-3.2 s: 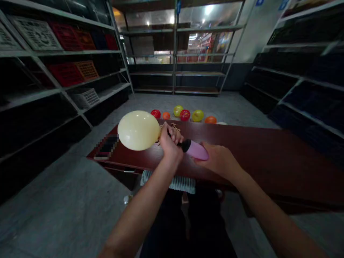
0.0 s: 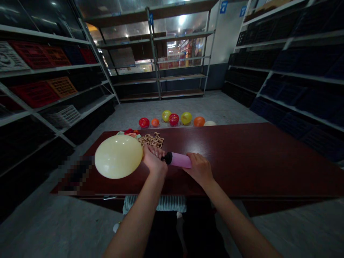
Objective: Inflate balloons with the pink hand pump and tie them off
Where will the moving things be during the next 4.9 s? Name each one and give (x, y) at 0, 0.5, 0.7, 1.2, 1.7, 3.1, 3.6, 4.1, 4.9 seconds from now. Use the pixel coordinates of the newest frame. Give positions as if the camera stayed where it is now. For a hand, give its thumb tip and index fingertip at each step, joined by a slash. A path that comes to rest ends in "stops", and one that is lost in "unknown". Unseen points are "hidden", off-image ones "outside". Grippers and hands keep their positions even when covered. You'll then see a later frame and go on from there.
pale yellow balloon: (119, 156) (77, 161) (67, 160) (116, 146) (115, 153) (108, 153) (94, 151) (98, 153) (95, 154)
pink hand pump: (177, 160) (168, 163) (168, 163) (177, 157) (173, 163) (167, 166) (181, 169) (173, 167) (172, 167)
left hand: (147, 142)/(151, 153) (116, 147)/(114, 156) (109, 145)/(106, 154) (144, 138)/(146, 146) (143, 143)/(143, 152) (139, 144)/(137, 154) (127, 142)/(124, 150) (131, 142)/(131, 152) (129, 146)/(124, 152)
right hand: (185, 163)/(186, 156) (184, 165)/(183, 162) (183, 165)/(183, 163) (186, 163)/(188, 156) (184, 169)/(181, 158) (179, 175)/(174, 159) (196, 177)/(191, 162) (184, 178)/(178, 160) (186, 175)/(181, 161)

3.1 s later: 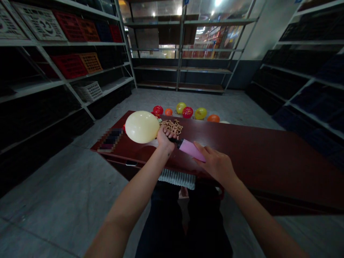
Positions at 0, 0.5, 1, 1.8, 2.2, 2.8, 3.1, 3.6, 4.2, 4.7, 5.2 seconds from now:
pale yellow balloon: (142, 127) (131, 123) (136, 124) (131, 125) (117, 118) (139, 123) (131, 126) (117, 126) (137, 120) (118, 134) (125, 100)
pink hand pump: (189, 148) (201, 152) (195, 149) (192, 150) (197, 149) (191, 146) (192, 148) (198, 150) (190, 145) (193, 152) (194, 145)
left hand: (166, 125)/(164, 133) (155, 122)/(153, 127) (162, 122)/(161, 129) (156, 125)/(153, 129) (148, 117)/(145, 124) (166, 122)/(164, 130) (158, 126)/(154, 130) (148, 122)/(148, 127) (166, 120)/(166, 128) (146, 129)/(143, 135) (156, 108)/(154, 117)
right hand: (197, 157)/(195, 143) (212, 162)/(210, 149) (202, 160)/(199, 145) (203, 159)/(200, 146) (205, 161)/(203, 145) (198, 155)/(199, 140) (205, 157)/(205, 144) (208, 159)/(208, 150) (197, 155)/(199, 144) (204, 160)/(204, 149) (200, 156)/(200, 148)

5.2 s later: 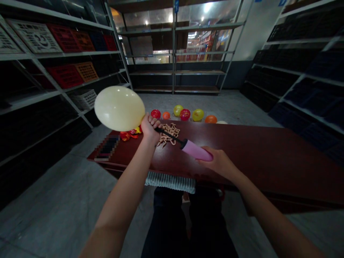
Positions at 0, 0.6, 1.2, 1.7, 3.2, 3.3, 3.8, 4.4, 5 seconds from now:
pale yellow balloon: (120, 108) (137, 122) (118, 123) (132, 125) (127, 124) (130, 124) (128, 128) (122, 131) (135, 130)
pink hand pump: (191, 148) (192, 145) (199, 150) (193, 146) (190, 144) (191, 145) (194, 150) (201, 152) (194, 150)
left hand: (151, 114)/(150, 123) (164, 121)/(162, 129) (148, 122)/(145, 128) (165, 120)/(167, 130) (163, 116)/(164, 129) (163, 119)/(164, 129) (155, 127)/(152, 133) (153, 123)/(154, 133) (167, 127)/(165, 136)
right hand: (198, 159)/(197, 151) (200, 154)/(204, 143) (207, 159)/(209, 147) (197, 156)/(199, 145) (193, 154)/(196, 144) (194, 154)/(197, 143) (204, 159)/(207, 148) (208, 162)/(209, 151) (200, 159)/(204, 146)

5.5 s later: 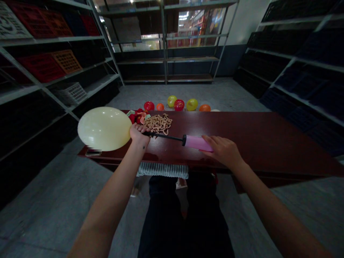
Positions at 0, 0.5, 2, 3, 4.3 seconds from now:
pale yellow balloon: (105, 129) (103, 114) (108, 123) (109, 127) (117, 120)
pink hand pump: (191, 142) (185, 138) (186, 137) (191, 140) (191, 142)
left hand: (138, 123)/(136, 130) (144, 110)/(145, 120) (144, 116)/(144, 124) (140, 121)/(139, 127) (147, 117)/(145, 123)
right hand: (202, 149)/(203, 138) (191, 147)/(191, 137) (195, 144)/(196, 134) (201, 147)/(203, 136) (201, 151)/(201, 139)

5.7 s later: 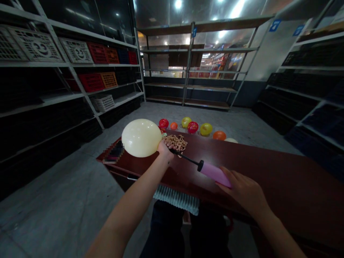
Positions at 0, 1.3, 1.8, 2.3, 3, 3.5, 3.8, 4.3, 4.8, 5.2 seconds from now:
pale yellow balloon: (141, 138) (140, 134) (128, 141) (135, 138) (133, 139) (142, 131) (145, 133) (133, 138) (139, 131) (144, 131)
pink hand pump: (208, 170) (199, 168) (204, 171) (194, 166) (203, 172) (201, 164) (201, 164) (205, 171) (203, 166) (200, 163)
left hand: (168, 139)/(164, 144) (165, 137)/(162, 143) (160, 137)/(160, 144) (172, 138)/(169, 148) (161, 138)/(158, 143) (176, 134)/(177, 144) (178, 137)/(176, 144) (161, 139)/(158, 144) (172, 133)/(172, 142) (176, 135)/(174, 143)
right hand: (220, 180)/(220, 168) (207, 180)/(210, 167) (210, 181)/(212, 171) (199, 176)/(201, 165) (211, 182)/(214, 171) (204, 173)/(207, 163) (205, 175)/(209, 163) (215, 184)/(217, 171) (209, 176)/(210, 167) (206, 175)/(209, 162)

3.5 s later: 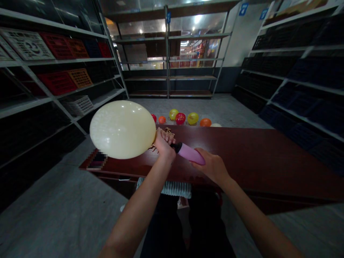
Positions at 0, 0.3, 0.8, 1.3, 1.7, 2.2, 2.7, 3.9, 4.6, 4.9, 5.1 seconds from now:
pale yellow balloon: (123, 130) (128, 131) (116, 139) (120, 131) (125, 130) (117, 138) (110, 127) (115, 140) (124, 131) (119, 136) (120, 132)
pink hand pump: (188, 152) (188, 152) (193, 159) (190, 154) (186, 152) (193, 158) (192, 155) (197, 159) (189, 155) (190, 154) (197, 155)
left hand: (160, 128)/(162, 138) (162, 130)/(161, 138) (147, 135)/(144, 140) (156, 127)/(157, 136) (161, 129)/(159, 137) (146, 135)/(143, 140) (149, 122)/(149, 132) (147, 132)/(147, 140) (162, 129)/(161, 140) (156, 131)/(155, 139) (151, 130)/(150, 137)
right hand: (191, 160)/(194, 151) (193, 161)/(195, 150) (203, 168)/(203, 156) (196, 162)/(196, 153) (193, 162)/(195, 149) (203, 167)/(204, 155) (199, 164)/(199, 155) (206, 168)/(207, 156) (194, 163)/(196, 152) (200, 163)/(202, 151) (209, 164)/(209, 152)

